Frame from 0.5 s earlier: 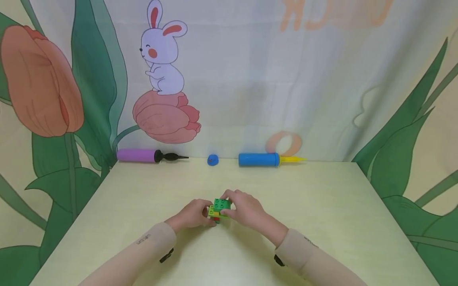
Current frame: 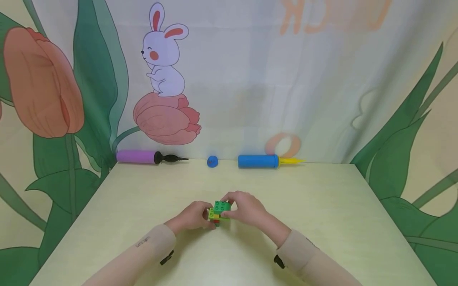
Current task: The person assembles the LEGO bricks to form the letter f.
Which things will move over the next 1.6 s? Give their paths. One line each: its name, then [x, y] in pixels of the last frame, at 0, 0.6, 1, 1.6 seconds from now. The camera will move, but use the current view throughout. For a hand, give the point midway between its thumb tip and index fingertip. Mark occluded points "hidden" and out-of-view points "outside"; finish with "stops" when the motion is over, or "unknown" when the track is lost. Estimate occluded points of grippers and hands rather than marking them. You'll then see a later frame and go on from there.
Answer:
multicolored LEGO brick assembly: [218, 214] [226, 206] [230, 204] [234, 210]
left hand: [216, 215] [219, 215] [226, 215] [226, 218]
right hand: [222, 203] [229, 189] [235, 188] [240, 198]

